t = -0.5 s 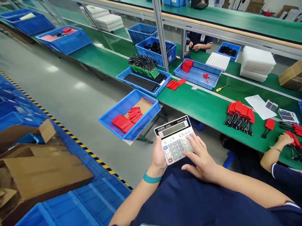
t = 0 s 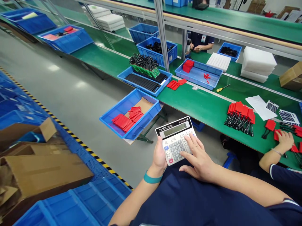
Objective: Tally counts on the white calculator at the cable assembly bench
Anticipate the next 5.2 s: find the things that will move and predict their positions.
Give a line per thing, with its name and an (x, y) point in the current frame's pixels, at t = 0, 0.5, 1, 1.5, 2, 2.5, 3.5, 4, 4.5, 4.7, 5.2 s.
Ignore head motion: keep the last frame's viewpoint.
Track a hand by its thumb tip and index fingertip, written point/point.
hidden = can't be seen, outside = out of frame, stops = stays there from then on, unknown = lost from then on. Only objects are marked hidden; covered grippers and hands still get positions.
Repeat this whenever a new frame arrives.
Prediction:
right hand: (180, 169)/(181, 154) (179, 168)/(179, 150) (179, 168)/(179, 150) (184, 165)/(185, 151) (181, 166)/(182, 151) (179, 167)/(179, 150) unknown

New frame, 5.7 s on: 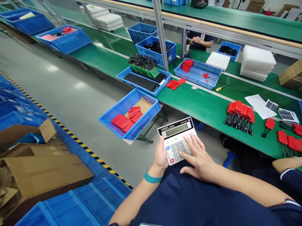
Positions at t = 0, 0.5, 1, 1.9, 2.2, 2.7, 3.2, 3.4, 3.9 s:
right hand: (180, 171)/(180, 153) (186, 160)/(187, 145) (182, 165)/(182, 149) (179, 167)/(179, 151) (181, 167)/(182, 150) (187, 163)/(187, 149) (188, 162)/(187, 150) (189, 162)/(188, 150) (189, 163)/(189, 152)

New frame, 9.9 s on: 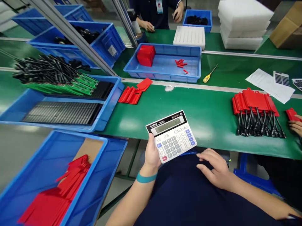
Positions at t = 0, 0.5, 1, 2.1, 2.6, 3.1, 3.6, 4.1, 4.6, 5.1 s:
white desktop calculator: (171, 136) (174, 140) (178, 144) (179, 124) stops
right hand: (200, 165)/(198, 157) (177, 173)/(179, 152) (185, 171)/(189, 152) outside (257, 177)/(243, 153) unknown

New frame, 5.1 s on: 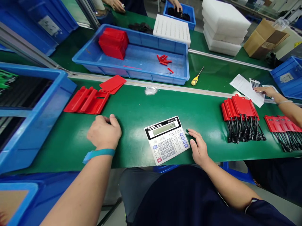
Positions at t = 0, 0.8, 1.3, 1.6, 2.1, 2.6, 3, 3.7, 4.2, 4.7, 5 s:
left hand: (113, 117)/(110, 120) (109, 115)/(103, 116) (118, 115)/(115, 118) (115, 116)/(105, 116) stops

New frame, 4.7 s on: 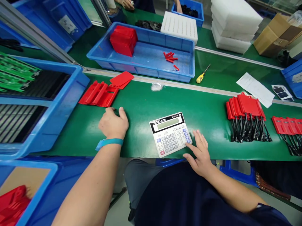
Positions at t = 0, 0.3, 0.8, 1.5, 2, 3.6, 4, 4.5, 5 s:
white desktop calculator: (171, 134) (171, 134) (171, 134) (171, 134) (171, 134) (171, 134) (171, 134) (171, 134) (169, 120)
left hand: (121, 109)/(115, 109) (122, 109)/(115, 109) (125, 109)/(116, 111) (146, 182)/(138, 171) (137, 189)/(131, 183) unknown
right hand: (186, 152)/(186, 143) (204, 136)/(203, 139) (200, 138)/(201, 142) unknown

